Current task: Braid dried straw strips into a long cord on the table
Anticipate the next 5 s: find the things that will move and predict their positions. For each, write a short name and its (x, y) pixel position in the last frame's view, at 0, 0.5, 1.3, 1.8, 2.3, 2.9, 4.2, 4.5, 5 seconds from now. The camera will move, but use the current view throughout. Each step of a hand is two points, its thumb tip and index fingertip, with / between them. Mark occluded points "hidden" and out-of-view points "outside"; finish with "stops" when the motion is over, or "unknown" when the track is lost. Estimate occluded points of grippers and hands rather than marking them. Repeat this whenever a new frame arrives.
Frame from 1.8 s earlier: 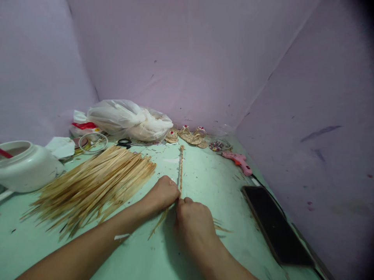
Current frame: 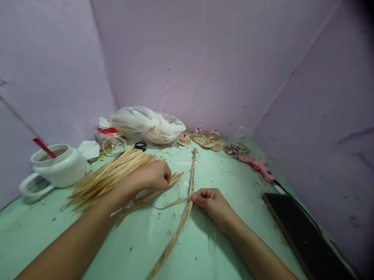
wide dried straw strip: (151, 196) (156, 201) (157, 215) (169, 233) (158, 215) (154, 204) (144, 218) (160, 236) (193, 248)
left hand: (163, 186)/(165, 189) (149, 158)/(147, 160) (172, 193)/(173, 195) (192, 193)/(190, 197) (181, 200)/(182, 202) (183, 197)/(185, 198) (186, 196)/(182, 199) (188, 198)/(188, 201) (190, 200)/(191, 204)
right hand: (190, 197)/(195, 205) (192, 197)/(196, 204) (194, 195)/(199, 203) (193, 194)/(199, 202) (193, 194)/(199, 202) (192, 195)/(195, 201) (191, 196)/(191, 200) (193, 198)/(192, 205) (196, 201)/(196, 206)

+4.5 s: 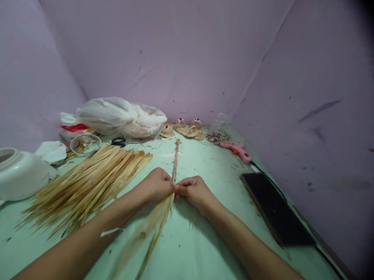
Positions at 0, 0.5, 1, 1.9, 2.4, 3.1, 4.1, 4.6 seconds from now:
wide dried straw strip: (141, 233) (176, 238) (209, 234) hidden hidden (190, 233) hidden hidden
left hand: (170, 190)/(170, 193) (172, 192)/(173, 196) (168, 189)/(171, 189) (174, 191)/(173, 196) (173, 192)/(172, 196) (169, 192)/(170, 195) (174, 202)/(174, 206) (172, 196)/(170, 201)
right hand: (175, 189)/(175, 197) (178, 192)/(177, 197) (176, 191)/(176, 197) (183, 190)/(180, 193) (181, 199)/(180, 202) (171, 188)/(170, 194) (172, 189)/(173, 193) (170, 194)/(168, 198)

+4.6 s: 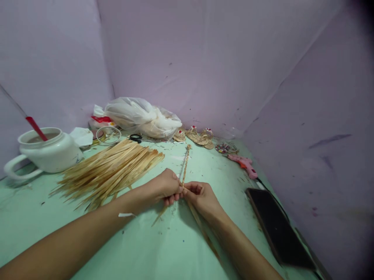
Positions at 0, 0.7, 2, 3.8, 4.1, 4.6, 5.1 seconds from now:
right hand: (181, 191)/(178, 195) (179, 211)/(174, 215) (181, 191)/(184, 196) (180, 194)/(182, 198) (182, 193)/(184, 197) (182, 194)/(183, 196) (183, 198)/(182, 200)

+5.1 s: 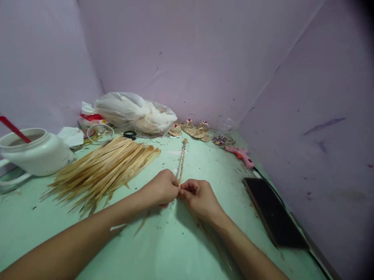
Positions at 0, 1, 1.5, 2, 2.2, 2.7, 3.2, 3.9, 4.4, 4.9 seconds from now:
left hand: (177, 193)/(175, 198) (175, 194)/(173, 196) (177, 190)/(173, 191) (172, 192)/(169, 193) (173, 192)/(170, 193) (169, 196)/(167, 200) (179, 207)/(176, 212) (172, 196)/(170, 200) (175, 200)/(172, 203) (174, 198)/(170, 200)
right hand: (180, 192)/(179, 195) (189, 190)/(191, 202) (185, 208)/(191, 224) (224, 167)/(228, 176) (191, 174)/(190, 175) (177, 192)/(178, 196) (177, 192)/(180, 196) (181, 196)/(179, 201) (176, 211)/(174, 216) (176, 193)/(178, 196)

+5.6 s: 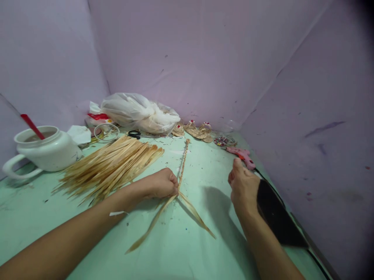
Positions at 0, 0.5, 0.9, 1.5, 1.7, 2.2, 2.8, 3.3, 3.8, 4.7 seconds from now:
narrow dried straw strip: hidden hidden hidden hidden (129, 179) (131, 196) (144, 201) (146, 200) (146, 208) (148, 232)
left hand: (176, 195)/(172, 197) (178, 194)/(176, 198) (175, 193)/(170, 198) (146, 151)/(146, 153) (150, 162)/(150, 163) (150, 179)/(147, 179) (170, 187)/(171, 187) (170, 193)/(171, 193) (174, 192)/(173, 195) (173, 191)/(178, 188)
right hand: (234, 162)/(232, 176) (180, 186)/(177, 189) (178, 190)/(182, 200) stops

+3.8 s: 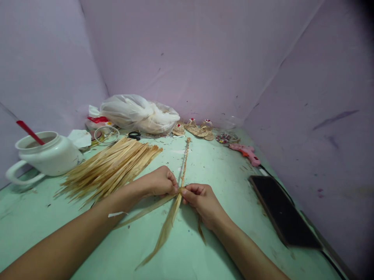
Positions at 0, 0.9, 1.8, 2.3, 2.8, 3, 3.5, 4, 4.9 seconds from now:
narrow dried straw strip: (146, 211) (149, 235) (160, 236) (181, 240) (181, 239) (179, 238) (182, 239) (186, 238) (190, 239)
left hand: (175, 193)/(174, 196) (174, 192)/(179, 189) (174, 194)/(175, 196) (180, 194)/(180, 198) (180, 195)/(182, 185) (183, 199)/(187, 197) (178, 197)/(182, 199) (185, 191)/(184, 196) (190, 188)/(185, 187)

